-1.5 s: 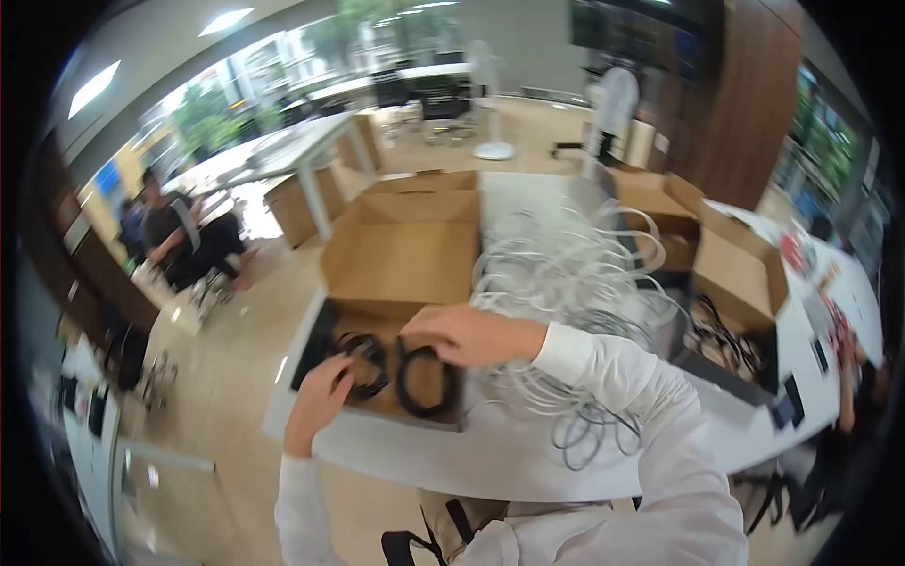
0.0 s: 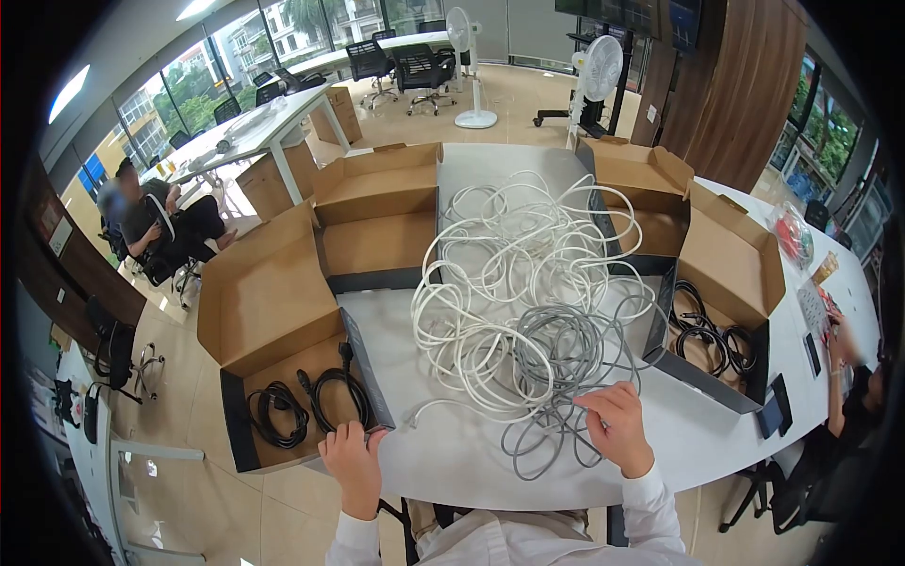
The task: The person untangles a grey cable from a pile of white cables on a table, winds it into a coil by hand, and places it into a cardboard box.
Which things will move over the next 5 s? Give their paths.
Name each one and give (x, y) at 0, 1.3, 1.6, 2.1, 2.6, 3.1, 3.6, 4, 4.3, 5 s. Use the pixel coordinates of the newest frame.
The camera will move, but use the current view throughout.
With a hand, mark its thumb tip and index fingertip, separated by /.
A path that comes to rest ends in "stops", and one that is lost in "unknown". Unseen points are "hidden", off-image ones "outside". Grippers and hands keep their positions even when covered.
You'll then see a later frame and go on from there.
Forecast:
grey cable: (563, 375) (565, 378) (572, 376) (604, 353) (577, 386) (571, 412) (611, 334) (556, 368) (554, 364) (524, 341)
left hand: (383, 433)/(362, 435) (527, 420)/(531, 383) (513, 409)/(523, 379) (442, 350)/(443, 367) (474, 379)/(468, 360) (500, 417)/(503, 393) (502, 423)/(500, 411) (517, 374)/(493, 326) (519, 348)/(513, 312) (380, 315)/(381, 303)
right hand: (594, 410)/(582, 403) (573, 450)/(570, 400) (609, 417)/(601, 396) (712, 349)/(690, 360) (629, 401)/(627, 373) (545, 365)/(539, 348) (709, 231)/(681, 241) (616, 265)/(594, 272) (640, 267)/(612, 268) (745, 269)/(727, 266)

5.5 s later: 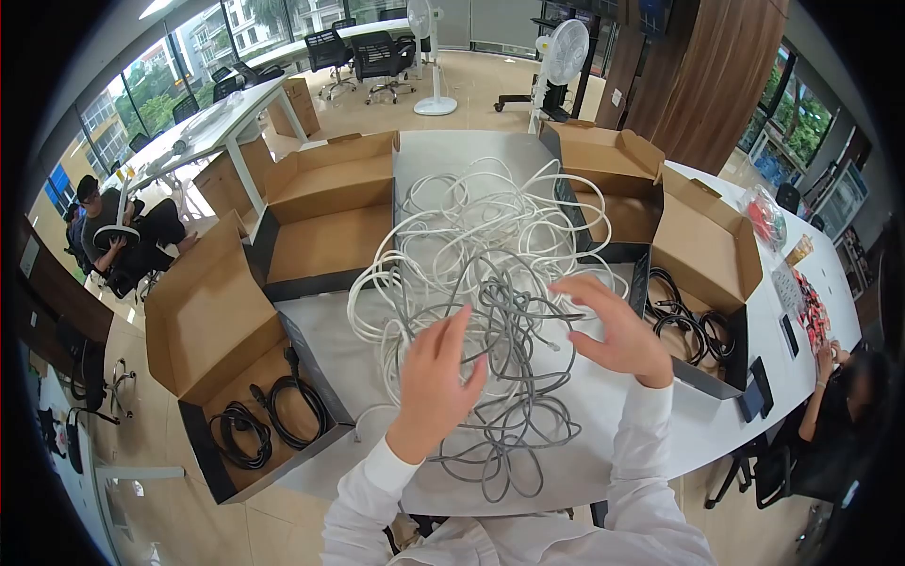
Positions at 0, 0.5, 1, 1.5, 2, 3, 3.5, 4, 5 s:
grey cable: (506, 361) (505, 369) (499, 347) (497, 371) (508, 358) (571, 368) (543, 370) (565, 354) (452, 323)
left hand: (484, 368)/(458, 307) (491, 353)/(482, 346) (390, 307)/(373, 307) (417, 332)/(403, 287) (472, 467)/(470, 423) (470, 419)/(464, 387) (478, 340)/(489, 355) (562, 354)/(546, 299) (265, 251)/(286, 273)
right hand: (571, 343)/(557, 282) (545, 321)/(539, 288) (645, 249)/(645, 241) (599, 337)/(599, 280) (517, 483)/(494, 441) (679, 314)/(666, 326) (569, 346)/(556, 317) (607, 255)/(586, 253) (543, 298)/(540, 291)

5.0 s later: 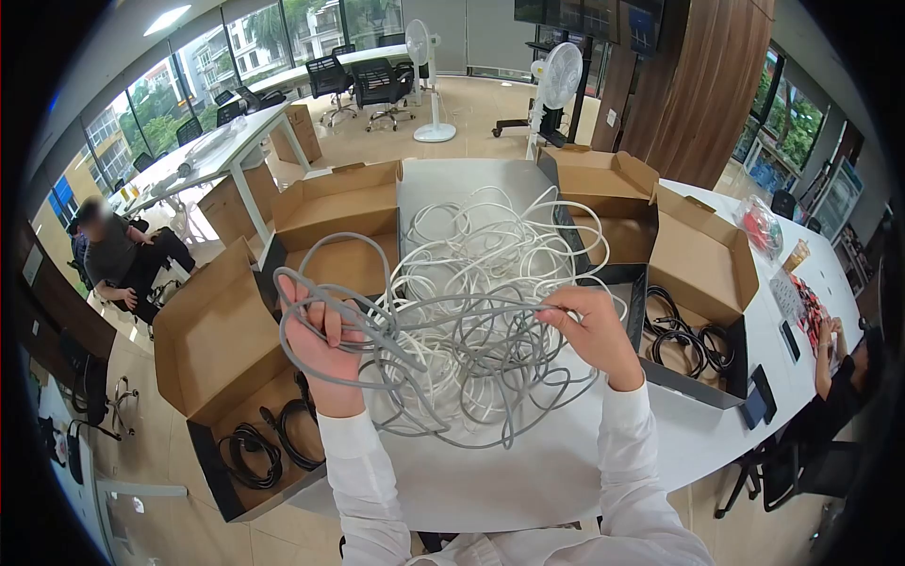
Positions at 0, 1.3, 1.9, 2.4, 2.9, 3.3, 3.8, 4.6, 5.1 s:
grey cable: (460, 347) (462, 352) (468, 375) (461, 390) (462, 393) (496, 372) (506, 392) (466, 374) (461, 366)
left hand: (282, 279)/(303, 300) (328, 276)/(344, 286) (332, 275)/(349, 293) (305, 304)/(334, 357) (322, 310)/(355, 357) (474, 414)/(498, 388) (535, 372)/(539, 350) (303, 289)/(332, 300) (281, 290)/(292, 293)
right hand: (544, 322)/(541, 315) (627, 275)/(614, 250) (581, 417)/(545, 385) (509, 352)/(515, 281) (522, 399)/(503, 377) (527, 332)/(521, 334) (622, 328)/(596, 311) (523, 363)/(522, 351) (531, 326)/(528, 310)

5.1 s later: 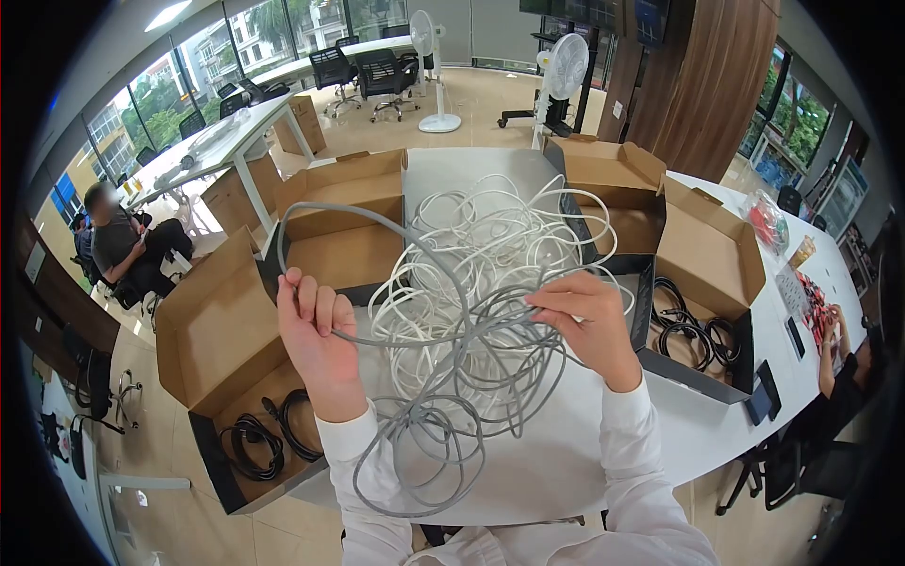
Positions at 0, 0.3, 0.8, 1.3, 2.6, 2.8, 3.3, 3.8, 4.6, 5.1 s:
grey cable: (467, 354) (474, 354) (480, 388) (484, 388) (510, 349) (503, 363) (503, 391) (508, 378) (543, 416) (566, 415)
left hand: (283, 276)/(294, 279) (332, 266)/(344, 276) (325, 275)/(340, 319) (304, 392)/(324, 408) (384, 270)/(370, 290) (396, 270)/(387, 276) (448, 303)/(442, 292) (431, 335)/(430, 344) (444, 313)/(436, 321) (557, 360)/(538, 327)
right hand: (539, 314)/(536, 297) (558, 296)/(562, 279) (529, 356)/(523, 291) (563, 287)/(556, 263) (633, 255)/(635, 241) (582, 287)/(585, 250) (559, 306)/(543, 296) (577, 265)/(572, 258) (564, 338)/(556, 311) (552, 338)/(540, 303)

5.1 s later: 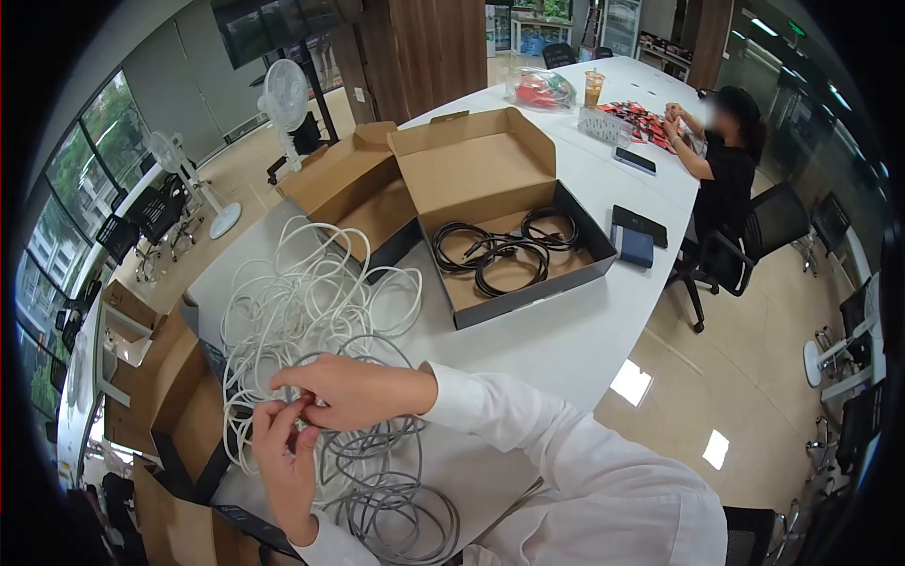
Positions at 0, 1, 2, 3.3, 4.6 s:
grey cable: (382, 460) (307, 465) (346, 447) (362, 456) (310, 460)
left hand: (326, 427)/(300, 407) (213, 452)/(232, 454) (344, 421)/(329, 422) (353, 407)/(350, 411) (270, 431)/(273, 407)
right hand: (309, 412)/(278, 393) (422, 186)/(398, 195) (426, 212)/(420, 244) (342, 242)/(334, 260) (291, 321)/(287, 311)

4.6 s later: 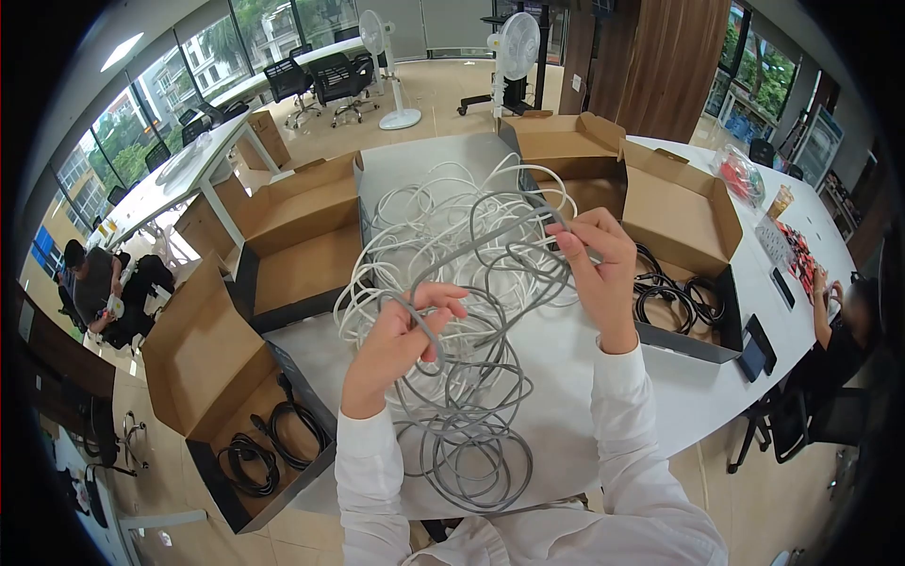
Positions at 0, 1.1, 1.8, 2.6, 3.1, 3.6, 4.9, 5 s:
grey cable: (474, 361) (464, 377) (466, 382) (478, 373) (471, 369) (473, 365) (476, 371) (477, 374)
left hand: (448, 314)/(463, 295) (422, 341)/(418, 296) (387, 353)/(396, 356) (427, 299)/(388, 253) (376, 267)/(390, 287) (361, 271)/(374, 295) (362, 267)/(366, 254) (376, 269)/(378, 256)
right hand: (554, 236)/(553, 226) (687, 213)/(669, 205) (716, 227)/(713, 211) (594, 231)/(593, 210) (573, 226)/(577, 229) (520, 294)/(543, 300) (543, 301)/(542, 280) (528, 341)/(522, 323)

